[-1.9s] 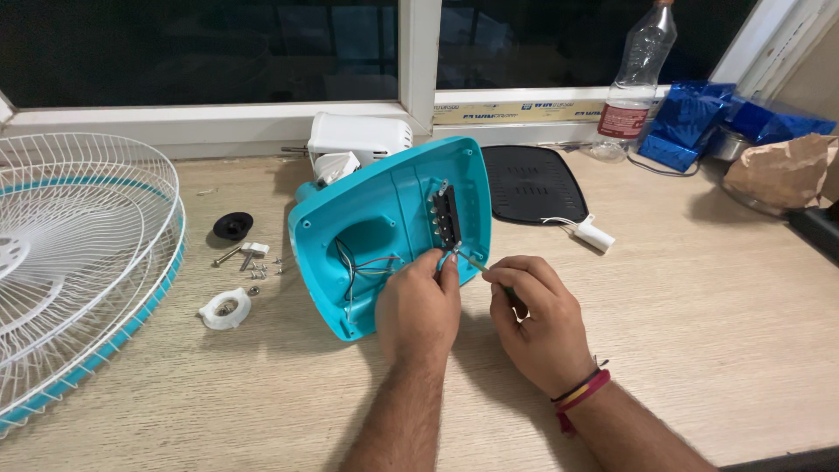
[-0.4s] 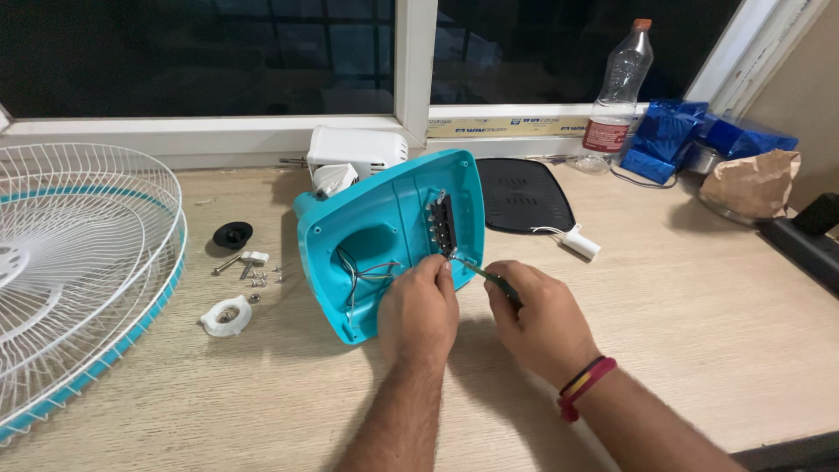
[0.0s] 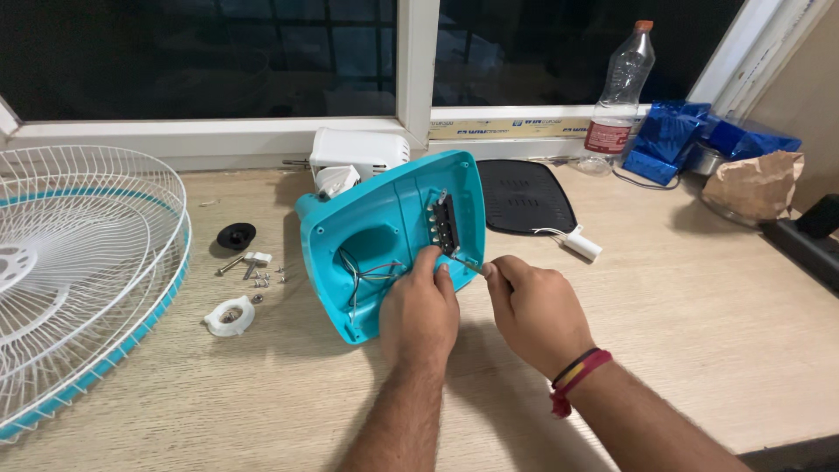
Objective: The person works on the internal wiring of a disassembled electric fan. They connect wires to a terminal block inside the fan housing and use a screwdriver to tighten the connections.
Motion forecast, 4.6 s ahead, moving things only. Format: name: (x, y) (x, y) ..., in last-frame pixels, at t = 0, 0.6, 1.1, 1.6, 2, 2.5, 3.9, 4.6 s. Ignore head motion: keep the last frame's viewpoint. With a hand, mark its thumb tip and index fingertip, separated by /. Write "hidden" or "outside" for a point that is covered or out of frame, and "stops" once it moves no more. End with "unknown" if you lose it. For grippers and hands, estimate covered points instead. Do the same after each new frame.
green-handled screwdriver: (481, 270) (477, 267) (479, 269) (478, 267) (486, 274) (483, 272) (494, 286) (488, 283)
right hand: (489, 270)/(492, 279) (488, 268)/(493, 287) (485, 271)/(498, 280) (482, 271)/(489, 278) (483, 279)/(486, 275) (485, 279)/(484, 270) (487, 293)/(492, 283) (481, 291)/(483, 281)

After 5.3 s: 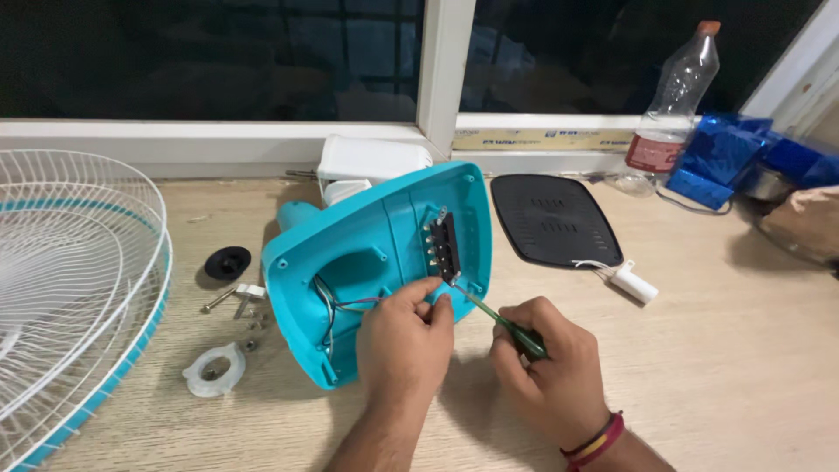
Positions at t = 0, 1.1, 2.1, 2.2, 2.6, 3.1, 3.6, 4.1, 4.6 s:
green-handled screwdriver: (502, 323) (494, 304) (470, 287) (468, 286) (479, 284) (468, 284) (462, 281) (470, 277) (460, 280)
left hand: (447, 297)/(440, 282) (450, 304)/(439, 276) (452, 311)/(438, 275) (451, 312)/(439, 274) (453, 317)/(434, 270) (452, 322)/(435, 271) (452, 321)/(435, 268) (455, 328)/(430, 267) (448, 322)/(427, 263)
right hand: (504, 337)/(510, 325) (488, 311)/(498, 307) (484, 303)/(488, 302) (493, 310)/(496, 306) (481, 290)/(472, 309) (483, 302)/(490, 306) (477, 301)/(483, 295) (473, 283)/(467, 299) (469, 292)/(472, 293)

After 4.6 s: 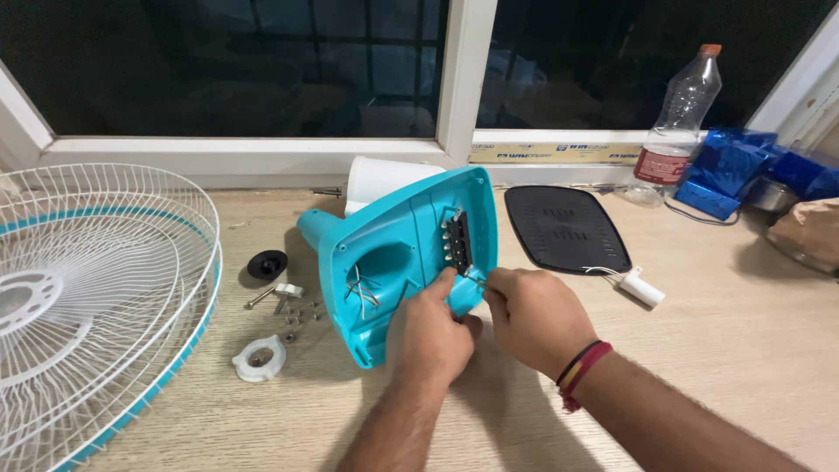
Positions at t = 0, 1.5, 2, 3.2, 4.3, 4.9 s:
teal fan base housing: (406, 260) (408, 257) (403, 265) (427, 248) (427, 248) (433, 254)
green-handled screwdriver: (482, 285) (514, 273) (509, 290) (488, 299) (481, 357) (534, 318)
small metal screw: hidden hidden hidden hidden (432, 368) (490, 320)
left hand: (472, 323)/(451, 269) (457, 306)/(456, 281) (467, 347)/(473, 333) (291, 335)/(287, 321) (432, 364)/(416, 374) (461, 338)/(403, 299)
right hand: (490, 295)/(493, 297) (500, 280)/(504, 273) (495, 287)/(505, 303) (477, 301)/(475, 325) (447, 382)/(442, 371) (498, 313)/(487, 313)

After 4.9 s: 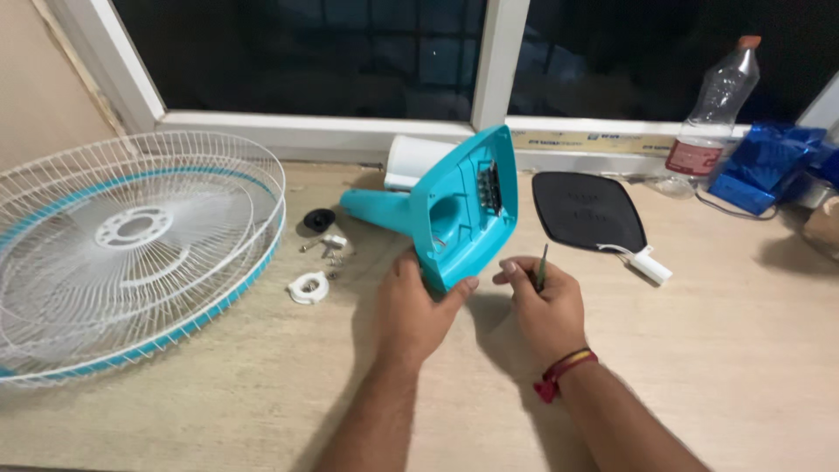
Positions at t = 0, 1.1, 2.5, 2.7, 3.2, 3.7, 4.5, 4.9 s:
teal fan base housing: (456, 210) (459, 238) (437, 239) (441, 239) stops
green-handled screwdriver: (541, 273) (559, 266) (528, 194) (523, 196) (520, 197) (514, 189) (511, 210) (512, 204)
small metal screw: (502, 273) (506, 265) (478, 203) (479, 204) (480, 206) hidden hidden hidden
left hand: (473, 280)/(426, 245) (475, 162)/(477, 119) (479, 182)/(467, 168) (465, 191)/(467, 170) (462, 189)/(470, 162) (462, 192)/(466, 168) stops
right hand: (510, 266)/(501, 267) (514, 265)/(510, 261) (485, 198)/(481, 200) (483, 201)/(481, 201) (485, 202)/(481, 200) (484, 201)/(481, 204) (480, 209)/(485, 206) (482, 200)/(487, 197)

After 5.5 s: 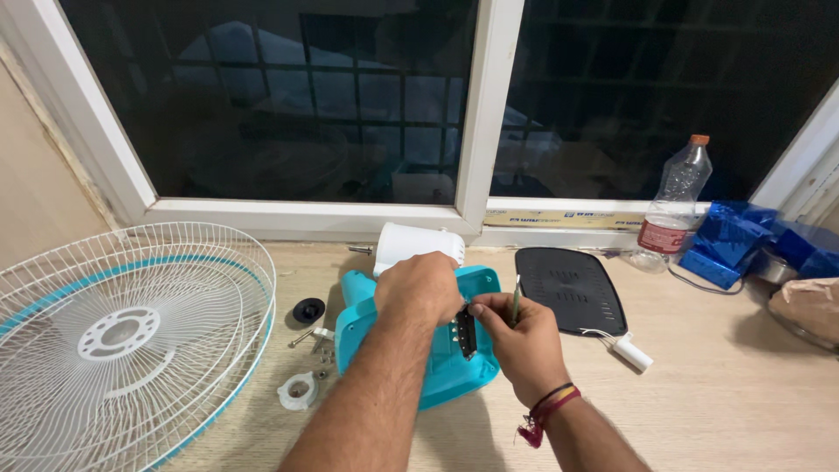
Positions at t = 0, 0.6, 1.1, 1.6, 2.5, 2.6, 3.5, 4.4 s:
green-handled screwdriver: (515, 303) (497, 300) (508, 295) (498, 305) (485, 298) (487, 300) (489, 305) (490, 306)

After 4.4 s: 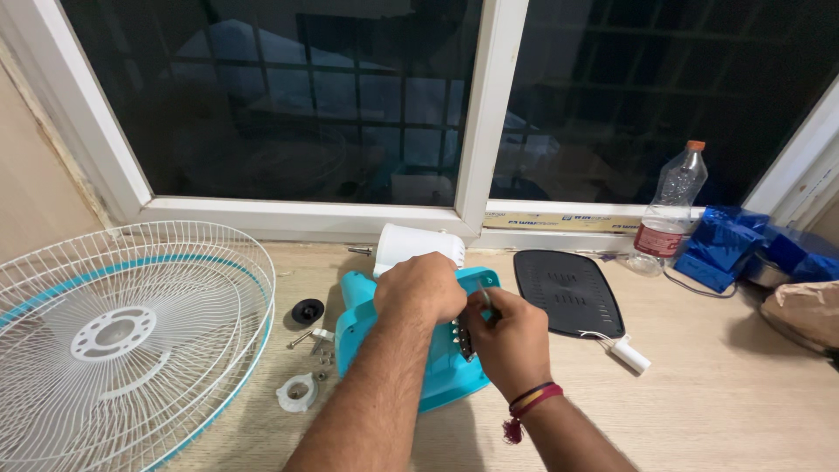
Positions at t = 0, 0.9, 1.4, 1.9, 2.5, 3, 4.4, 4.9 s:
green-handled screwdriver: (490, 307) (504, 315) (511, 321) (509, 333) (491, 319) (486, 310) (496, 314) (500, 318)
left hand: (444, 297)/(451, 273) (454, 304)/(451, 280) (456, 305)/(452, 279) (453, 305)/(449, 284) (450, 303)/(451, 281) (469, 301)/(449, 290) (468, 299)/(453, 282) (445, 300)/(451, 274)
right hand: (468, 307)/(470, 303) (483, 326)/(478, 312) (508, 330)/(510, 314) (495, 333)/(492, 320) (492, 328)/(497, 322) (492, 315)/(505, 318) (498, 322)/(504, 314) (493, 324)/(503, 311)

